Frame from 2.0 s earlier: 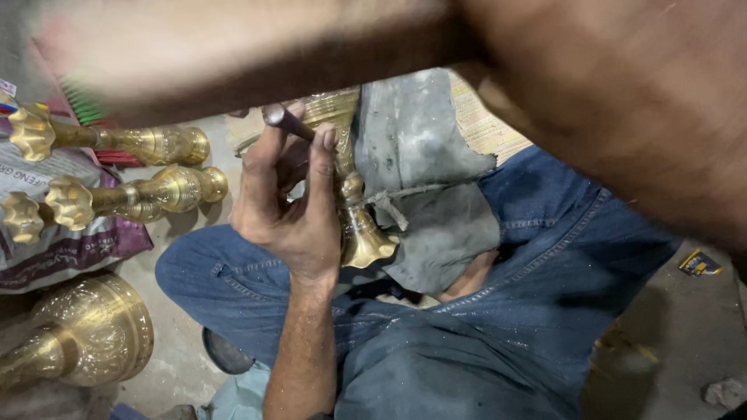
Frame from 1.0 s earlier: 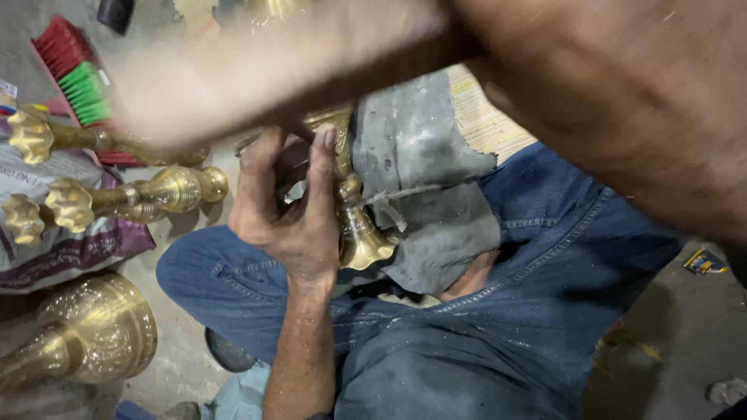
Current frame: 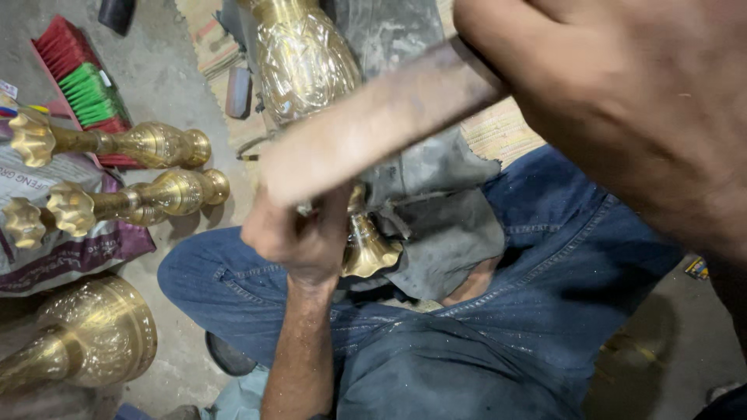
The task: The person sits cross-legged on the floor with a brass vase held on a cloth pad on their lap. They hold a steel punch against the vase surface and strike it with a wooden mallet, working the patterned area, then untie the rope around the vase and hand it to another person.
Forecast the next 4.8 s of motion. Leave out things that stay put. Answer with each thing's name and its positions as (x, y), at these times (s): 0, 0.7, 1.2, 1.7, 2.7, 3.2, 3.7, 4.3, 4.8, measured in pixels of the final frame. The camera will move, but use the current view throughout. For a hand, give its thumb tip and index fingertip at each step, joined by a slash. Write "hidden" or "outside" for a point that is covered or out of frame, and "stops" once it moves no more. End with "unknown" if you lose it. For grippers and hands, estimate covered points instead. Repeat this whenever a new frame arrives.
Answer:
wooden block mallet: (414, 103) (340, 20) (306, 41) (216, 47) outside outside (447, 22) outside outside
steel punch: (258, 164) (182, 195) (197, 169) (204, 171) (327, 91) (336, 87) (340, 93) (348, 84) (350, 87)
engraved brass vase: (317, 105) (317, 105) (308, 123) (307, 134) (313, 120) stops
left hand: (342, 166)/(313, 158) (201, 182)/(177, 179) (218, 170)/(197, 159) (224, 170)/(201, 154) (340, 125)/(316, 73) (343, 124)/(319, 73) (351, 124)/(333, 78) (354, 129)/(331, 77) (358, 130)/(337, 79)
right hand: (496, 53)/(496, 26) (344, 76)/outside (295, 103)/outside (251, 124)/outside outside (466, 9)/outside (519, 36)/(511, 9) (453, 22)/outside (451, 27)/(473, 12)

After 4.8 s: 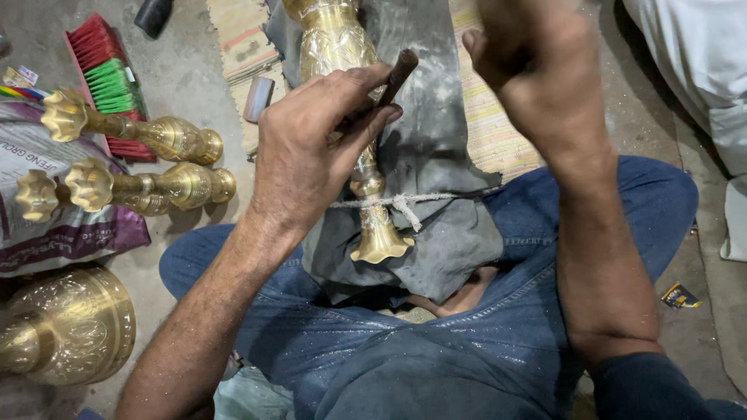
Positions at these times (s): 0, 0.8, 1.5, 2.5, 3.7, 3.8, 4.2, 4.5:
wooden block mallet: (514, 23) (515, 17) (541, 21) (519, 30) (482, 49) (548, 23) (492, 85) (557, 30)
steel punch: (394, 82) (396, 83) (398, 95) (394, 104) (388, 113) (388, 114) (388, 134) (383, 129)
left hand: (395, 119)/(384, 73) (397, 117)/(387, 75) (396, 128)/(389, 83) (394, 137)/(389, 91) (384, 145)/(374, 100) (381, 150)/(380, 104) (377, 159)/(380, 123) (371, 155)/(370, 121)
right hand: (475, 48)/(494, 36) (480, 20)/outside (480, 22)/(507, 31) (481, 37)/(503, 24) (499, 44)/(516, 38) (504, 35)/(524, 29) (478, 51)/(494, 42) (455, 38)/(469, 39)

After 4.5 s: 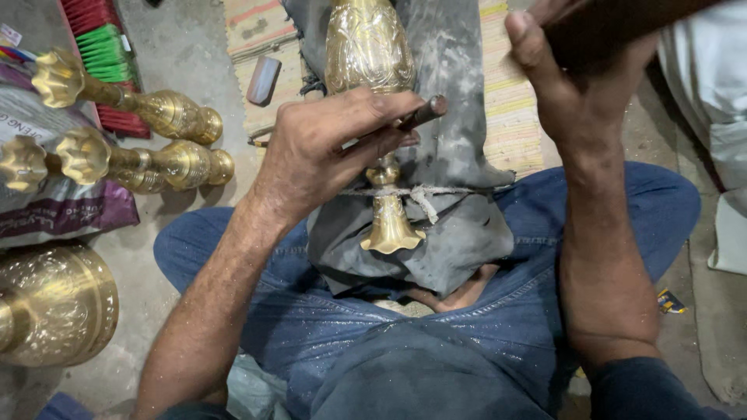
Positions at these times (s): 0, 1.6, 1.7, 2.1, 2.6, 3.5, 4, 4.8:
wooden block mallet: (613, 26) (327, 13) (330, 15) (344, 25) outside outside outside (300, 11)
steel punch: (420, 115) (303, 101) (308, 102) (317, 102) (310, 85) (315, 90) (315, 88) (322, 106)
left hand: (404, 142)/(409, 106) (332, 120)/(304, 90) (334, 118)/(311, 90) (336, 113)/(314, 82) (339, 110)/(310, 71) (343, 116)/(315, 78) (344, 117)/(317, 82) (350, 125)/(323, 106)
right hand: (504, 26)/(519, 28) (405, 14)/outside unknown

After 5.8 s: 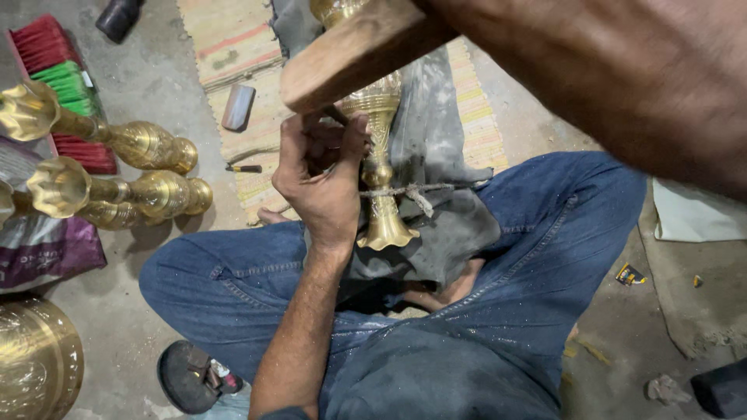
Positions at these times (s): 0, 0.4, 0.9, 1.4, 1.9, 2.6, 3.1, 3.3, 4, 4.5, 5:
wooden block mallet: (373, 49) (383, 62) (407, 63) (407, 65) (405, 36) outside outside outside (492, 41) outside outside
steel punch: (337, 115) (350, 125) (353, 124) (356, 123) (359, 123) (354, 204) (339, 135) (387, 81) (399, 73) (407, 66) (406, 65)
left hand: (356, 121)/(332, 113) (367, 127)/(341, 115) (373, 129)/(350, 118) (375, 131)/(349, 113) (379, 135)/(355, 119) (372, 190)/(350, 186) (371, 138)/(347, 111) (390, 109)/(382, 66) (403, 110)/(400, 73) (406, 102)/(398, 54) (408, 102)/(401, 53)
right hand: (490, 38)/(490, 14) (497, 43)/(498, 16) (506, 51)/(504, 29) (508, 49)/(507, 27) (508, 53)/(504, 35) (357, 5)/outside (366, 9)/outside (437, 26)/outside (516, 25)/outside (528, 36)/outside (512, 45)/outside

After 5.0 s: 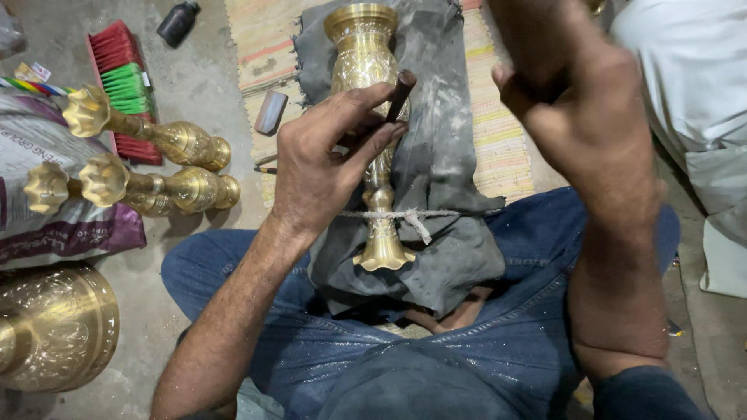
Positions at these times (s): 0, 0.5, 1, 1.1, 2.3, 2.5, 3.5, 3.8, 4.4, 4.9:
wooden block mallet: (535, 41) (474, 75) (479, 58) (465, 49) (462, 74) (461, 84) (490, 81) (556, 55) (470, 100) (431, 45)
steel punch: (397, 99) (399, 116) (405, 108) (405, 106) (401, 124) (396, 134) (399, 136) (397, 133) (377, 146) (294, 228)
left hand: (398, 134)/(392, 89) (397, 141)/(394, 98) (400, 143)/(396, 101) (400, 143)/(396, 97) (402, 150)/(400, 105) (399, 154)/(395, 115) (392, 165)/(392, 128) (389, 162)/(386, 123) (385, 168)/(388, 129) (318, 227)/(310, 214)
right hand: (508, 84)/(526, 33) (500, 83)/(517, 48) (492, 68)/(518, 48) (485, 68)/(507, 42) (481, 61)/(500, 53) (484, 63)/(501, 57) (494, 58)/(511, 52) (483, 57)/(496, 57) (484, 52)/(508, 51) (413, 91)/(444, 16)

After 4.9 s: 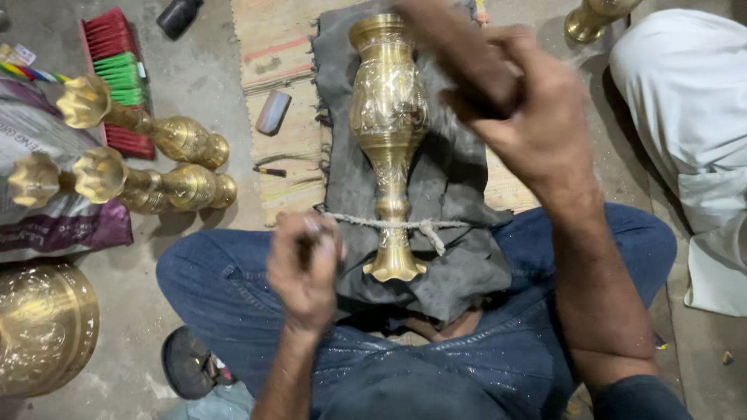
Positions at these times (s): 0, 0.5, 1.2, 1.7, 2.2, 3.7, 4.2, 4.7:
wooden block mallet: (467, 58) (393, 62) (370, 83) outside outside (389, 32) (500, 6) hidden
steel punch: (310, 236) (334, 268) (364, 307) (362, 336) (354, 345) (393, 347) (300, 285) hidden
engraved brass vase: (390, 134) (384, 142) (390, 147) (386, 143) (385, 146) (382, 143) (381, 152) (386, 138)
knotted white rope: (420, 226) (420, 226) (420, 226) (420, 226) (420, 226) (404, 326) (419, 277) (419, 277)
left hand: (335, 235)/(328, 222) (365, 289)/(382, 272) (356, 274)/(351, 262) (367, 286)/(359, 272) (356, 291)/(353, 275) (389, 355)/(386, 340) (327, 273)/(325, 252) (370, 278)/(401, 256)
right hand: (444, 103)/(482, 31) (378, 133)/(399, 10) (344, 98)/(346, 29) (380, 52)/(402, 2) (373, 50)/outside (360, 41)/(381, 9) (468, 66)/(503, 15) (463, 141)/(469, 135)

